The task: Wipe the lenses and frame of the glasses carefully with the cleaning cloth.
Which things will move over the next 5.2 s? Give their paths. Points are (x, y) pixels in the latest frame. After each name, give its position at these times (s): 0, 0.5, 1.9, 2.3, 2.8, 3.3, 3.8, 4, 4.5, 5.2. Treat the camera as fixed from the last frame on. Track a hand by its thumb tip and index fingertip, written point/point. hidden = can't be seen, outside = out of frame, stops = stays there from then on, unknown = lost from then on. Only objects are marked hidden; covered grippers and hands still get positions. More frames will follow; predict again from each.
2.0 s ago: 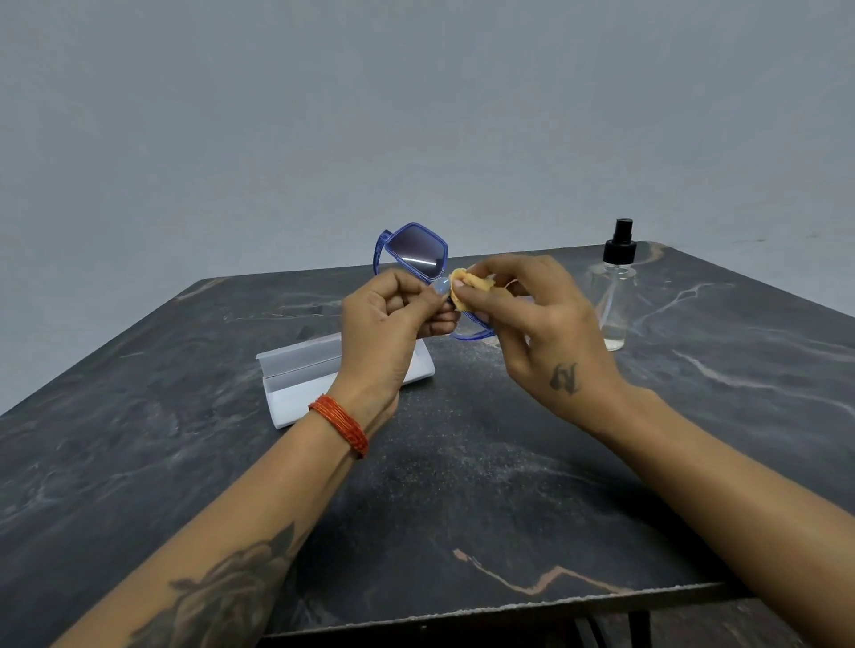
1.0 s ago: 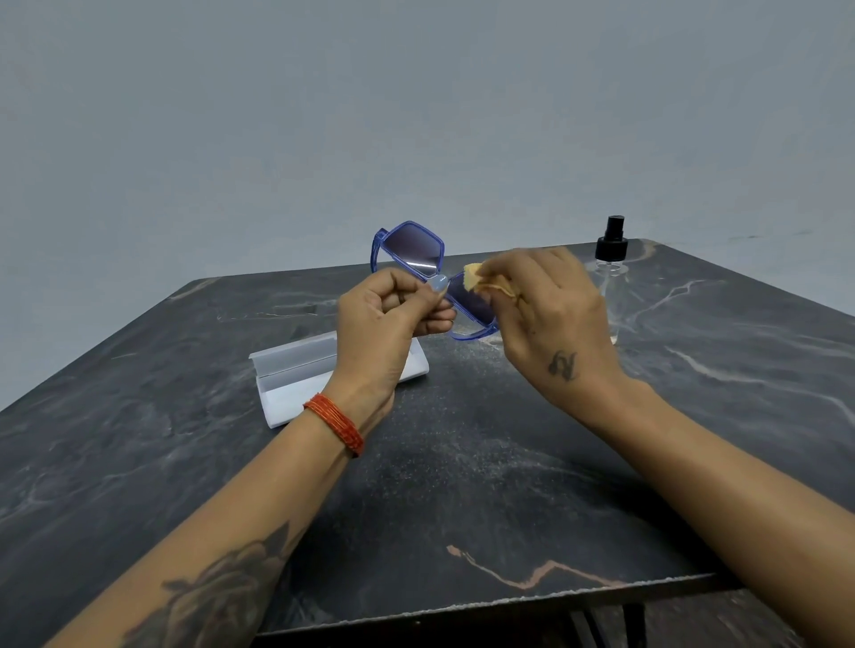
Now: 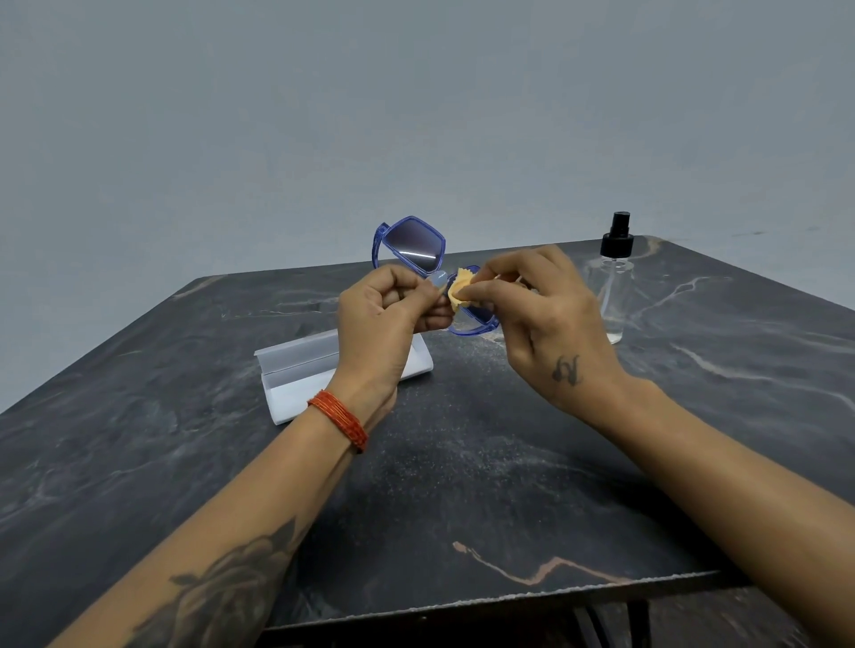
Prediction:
yellow cleaning cloth: (465, 287) (485, 272) (485, 294) (509, 267) (487, 281) (493, 293) (475, 300) (475, 306) (516, 283) (496, 293)
right hand: (507, 288)/(465, 284) (523, 289)/(493, 266) (519, 290)/(490, 291) (516, 253)/(521, 262) (491, 286)/(489, 262) (488, 284)/(489, 276) (473, 302)/(465, 286) (483, 315)/(467, 303) (524, 275)/(516, 265) (486, 287)/(492, 272)

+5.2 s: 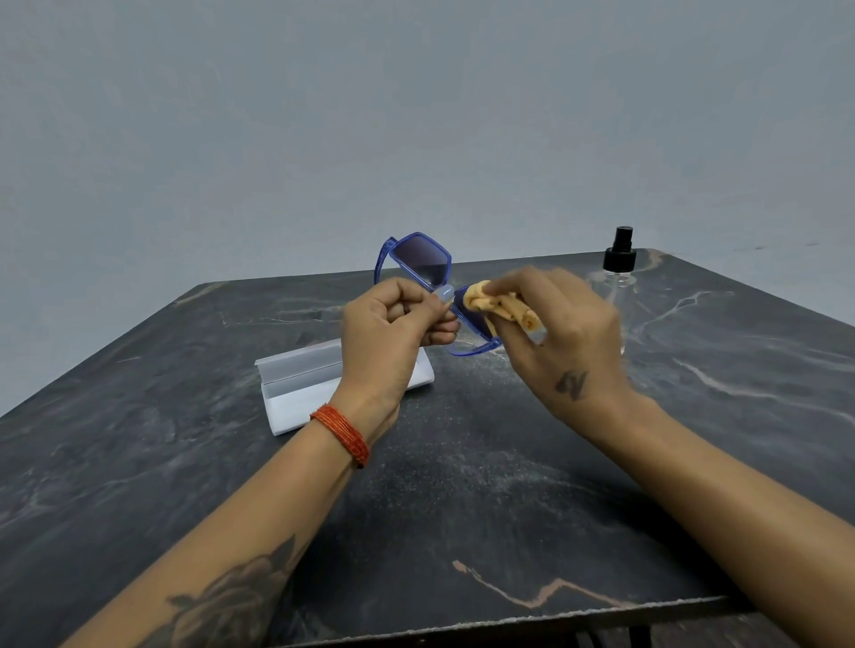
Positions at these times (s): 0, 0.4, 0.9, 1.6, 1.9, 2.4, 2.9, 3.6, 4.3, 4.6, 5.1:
blue sunglasses: (442, 291) (443, 292) (444, 291) (447, 290) (442, 293) (434, 285) (441, 289) (440, 292) (441, 294) (437, 288) (417, 264)
yellow cleaning cloth: (498, 306) (482, 313) (509, 303) (506, 296) (482, 310) (493, 337) (507, 300) (492, 338) (492, 302) (505, 322) (543, 268)
left hand: (442, 297)/(445, 308) (448, 299)/(448, 309) (443, 298)/(444, 308) (445, 299)/(444, 308) (445, 300)/(446, 308) (438, 289)/(435, 303) (441, 293)/(439, 307) (438, 298)/(439, 309) (440, 297)/(441, 309) (437, 294)/(435, 305) (415, 272)/(418, 279)
right hand: (488, 301)/(494, 286) (479, 308)/(476, 289) (503, 301)/(510, 299) (501, 294)/(504, 285) (487, 313)/(476, 295) (509, 337)/(489, 337) (528, 305)/(502, 290) (515, 338)/(486, 339) (515, 310)/(487, 293) (525, 321)/(499, 316) (535, 264)/(527, 241)

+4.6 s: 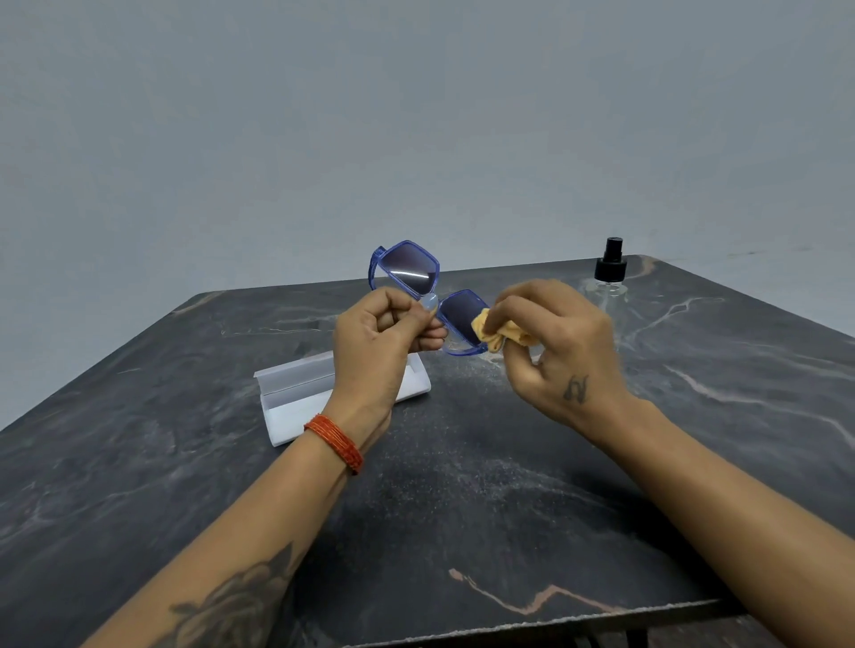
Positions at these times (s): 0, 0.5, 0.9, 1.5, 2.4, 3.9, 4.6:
blue sunglasses: (432, 298) (412, 275) (405, 279) (405, 278) (426, 294) (410, 278) (425, 290)
yellow cleaning cloth: (498, 331) (535, 280) (478, 292) (509, 306) (492, 221) (557, 316) (518, 462)
left hand: (432, 304)/(430, 315) (410, 283)/(413, 290) (402, 286)/(413, 284) (401, 290)/(415, 284) (431, 296)/(440, 307) (406, 289)/(424, 290) (423, 303)/(431, 299)
right hand: (518, 329)/(493, 325) (527, 274)/(519, 252) (490, 304)/(482, 269) (512, 308)/(505, 288) (487, 238)/(492, 189) (548, 329)/(562, 306) (519, 407)/(503, 376)

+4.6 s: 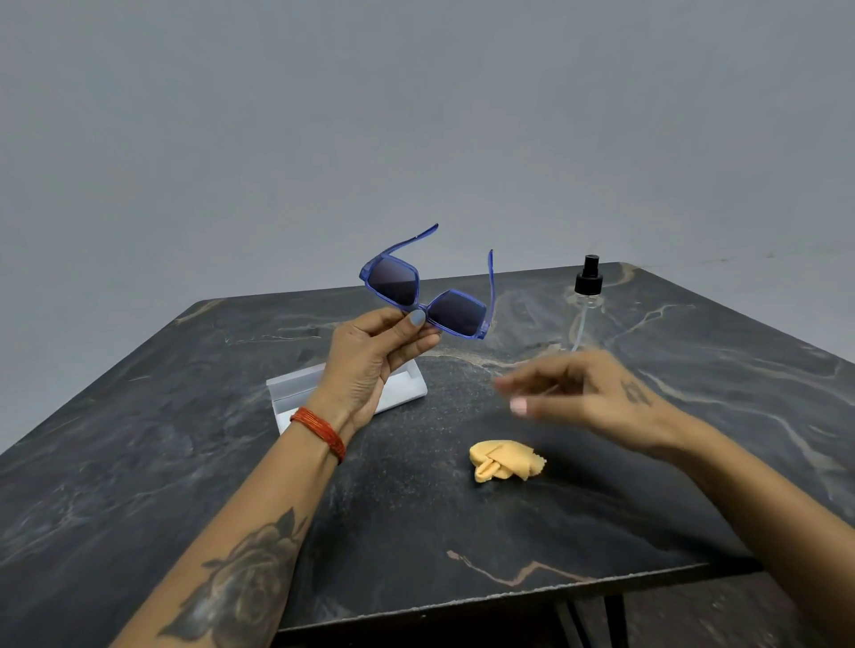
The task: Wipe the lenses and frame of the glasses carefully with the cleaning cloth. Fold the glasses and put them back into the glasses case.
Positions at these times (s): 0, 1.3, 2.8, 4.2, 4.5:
blue sunglasses: (422, 306) (468, 351) (494, 396) (506, 401) (506, 401)
left hand: (420, 318)/(427, 313) (416, 321)/(425, 298) (444, 417)/(460, 412) (503, 467)/(495, 419) (479, 442)/(485, 425)
right hand: (506, 411)/(492, 383) (500, 345)/(491, 322) (544, 399)/(527, 404) (497, 452)/(484, 423) (499, 440)/(500, 437)

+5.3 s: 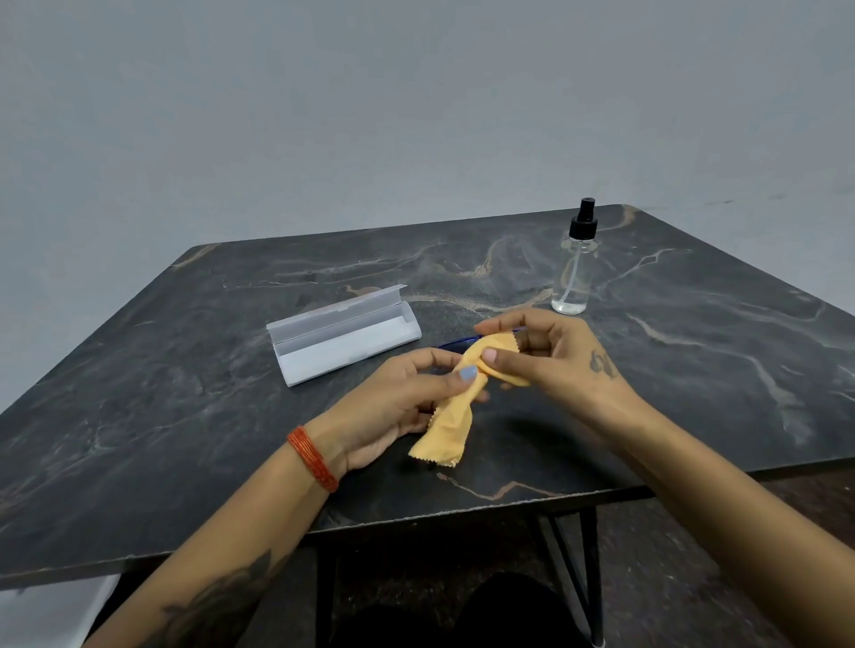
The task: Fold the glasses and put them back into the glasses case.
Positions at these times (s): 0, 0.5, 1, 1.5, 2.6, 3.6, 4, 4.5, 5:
blue sunglasses: (462, 343) (462, 343) (462, 343) (462, 343) (462, 343) (462, 343) (462, 343) (462, 343) (486, 348)
yellow cleaning cloth: (466, 391) (464, 364) (466, 374) (485, 351) (474, 414) (471, 393) stops
left hand: (477, 376)/(483, 372) (450, 376)/(444, 362) (462, 370)/(471, 354) (458, 367)/(451, 354) (423, 427)/(425, 407) (416, 386)/(409, 398) (413, 381)/(417, 375) (431, 356)/(433, 336) (444, 354)/(430, 331)
right hand: (483, 353)/(476, 331) (498, 351)/(498, 329) (497, 342)/(486, 324) (496, 314)/(485, 277) (535, 407)/(534, 398) (519, 370)/(514, 374) (518, 368)/(512, 356) (533, 334)/(530, 309) (530, 338)/(538, 318)

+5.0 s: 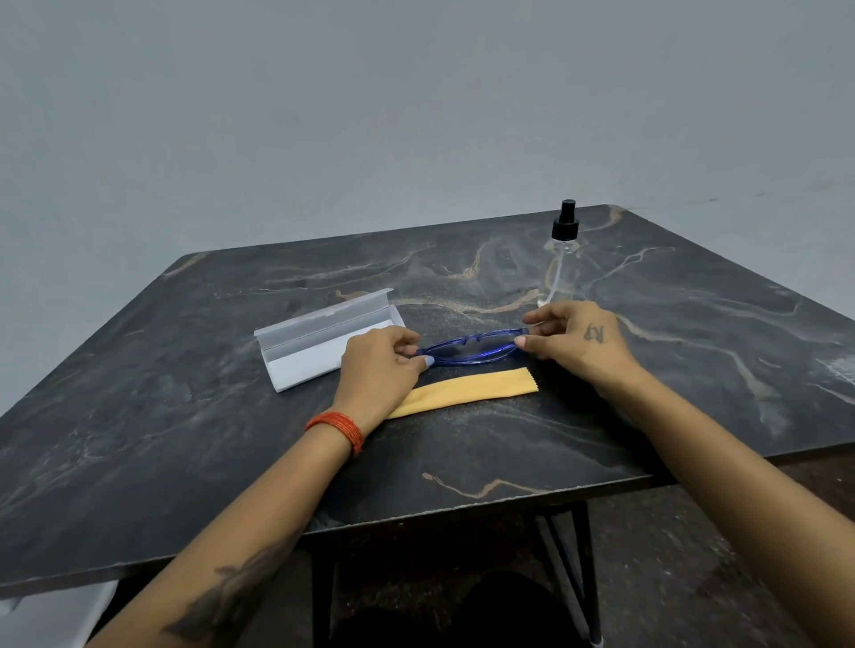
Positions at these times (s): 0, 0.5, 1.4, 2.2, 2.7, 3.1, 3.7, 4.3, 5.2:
yellow cleaning cloth: (464, 391) (464, 391) (404, 355) (326, 334) (329, 349) (330, 353) (322, 353) (324, 350) (337, 346)
left hand: (431, 355)/(418, 333) (435, 371)/(416, 360) (355, 372)/(348, 367) (283, 347)/(284, 338) (292, 349)/(285, 340) (290, 354)/(282, 364) (296, 346)/(270, 361) (297, 320)/(296, 319) (299, 323)/(294, 316)
right hand: (515, 338)/(523, 317) (511, 339)/(530, 348) (454, 347)/(456, 339) (370, 315)/(364, 312) (372, 308)/(380, 304) (388, 317)/(375, 313) (360, 326)/(381, 346) (365, 332)/(372, 342) (511, 343)/(532, 349)

